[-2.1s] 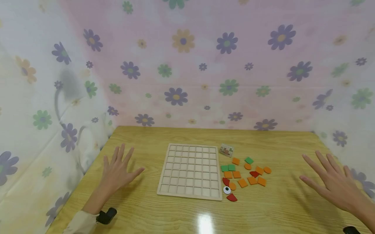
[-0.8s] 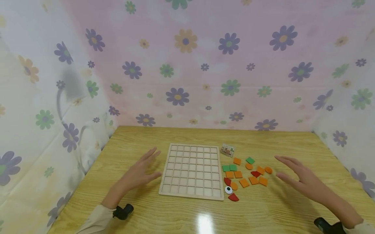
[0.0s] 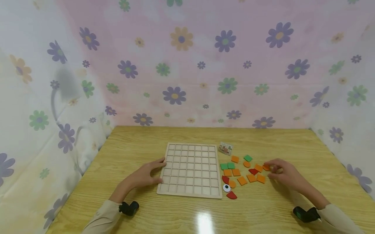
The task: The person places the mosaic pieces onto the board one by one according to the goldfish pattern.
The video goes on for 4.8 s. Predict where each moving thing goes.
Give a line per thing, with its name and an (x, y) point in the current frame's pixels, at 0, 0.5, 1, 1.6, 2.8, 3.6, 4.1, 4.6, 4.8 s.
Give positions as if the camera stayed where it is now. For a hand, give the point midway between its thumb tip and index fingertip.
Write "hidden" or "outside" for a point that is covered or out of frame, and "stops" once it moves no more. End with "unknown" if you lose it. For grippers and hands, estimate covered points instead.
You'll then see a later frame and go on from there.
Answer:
orange round mosaic piece: (266, 167) (265, 166) (265, 164) (235, 157) (195, 155) (172, 156) (170, 159) stops
right hand: (269, 170) (267, 169) (267, 166) (238, 159) (196, 157) (173, 160) (171, 160) (179, 159) (183, 159)

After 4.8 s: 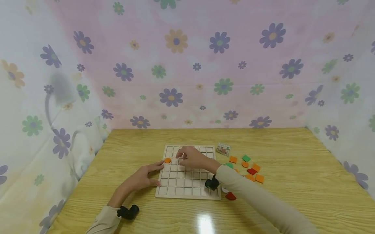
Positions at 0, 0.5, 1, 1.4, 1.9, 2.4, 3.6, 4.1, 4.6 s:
orange round mosaic piece: (245, 164) (245, 164) (245, 164) (245, 164) (245, 164) (245, 164) (235, 163) (220, 166) (205, 169)
right hand: (181, 161) (199, 159) (225, 157) (242, 159) (249, 165) (247, 166) (238, 165) (223, 167) (207, 171)

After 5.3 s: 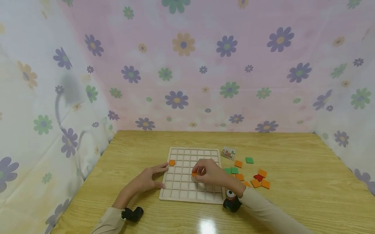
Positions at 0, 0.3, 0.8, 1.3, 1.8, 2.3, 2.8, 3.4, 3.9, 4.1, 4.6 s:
orange round mosaic piece: (195, 174) (188, 174) (178, 174) (172, 176) (170, 176) stops
right hand: (196, 176) (189, 176) (179, 177) (173, 178) (170, 178) (175, 180) (189, 183) (209, 182) (227, 185) (231, 187) (238, 191)

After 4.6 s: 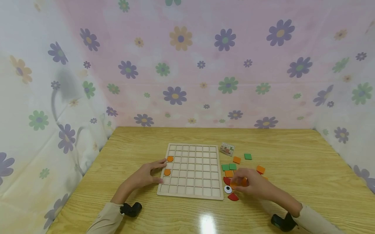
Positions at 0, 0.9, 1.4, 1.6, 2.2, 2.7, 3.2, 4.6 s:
orange round mosaic piece: (234, 185) (232, 186) (231, 183) (229, 182) (218, 181) (210, 180) (200, 182) (176, 182)
right hand: (236, 188) (235, 189) (235, 186) (232, 184) (221, 183) (213, 182) (202, 183) (178, 184)

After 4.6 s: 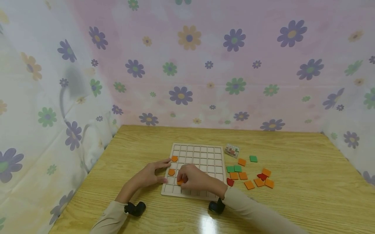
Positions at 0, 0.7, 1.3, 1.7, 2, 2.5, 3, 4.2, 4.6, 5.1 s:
right hand: (183, 184) (180, 183) (181, 184) (188, 185) (196, 185) (209, 183) (222, 181) (250, 174) (260, 173) (266, 174)

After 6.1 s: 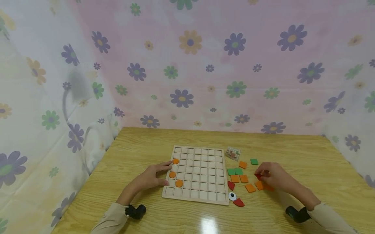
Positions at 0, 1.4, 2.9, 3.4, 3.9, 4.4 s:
red quarter-circle mosaic piece: (259, 175) (255, 172) (252, 170) (237, 167) (217, 168) (207, 168)
right hand: (261, 178) (257, 175) (254, 174) (241, 170) (221, 170) (210, 171)

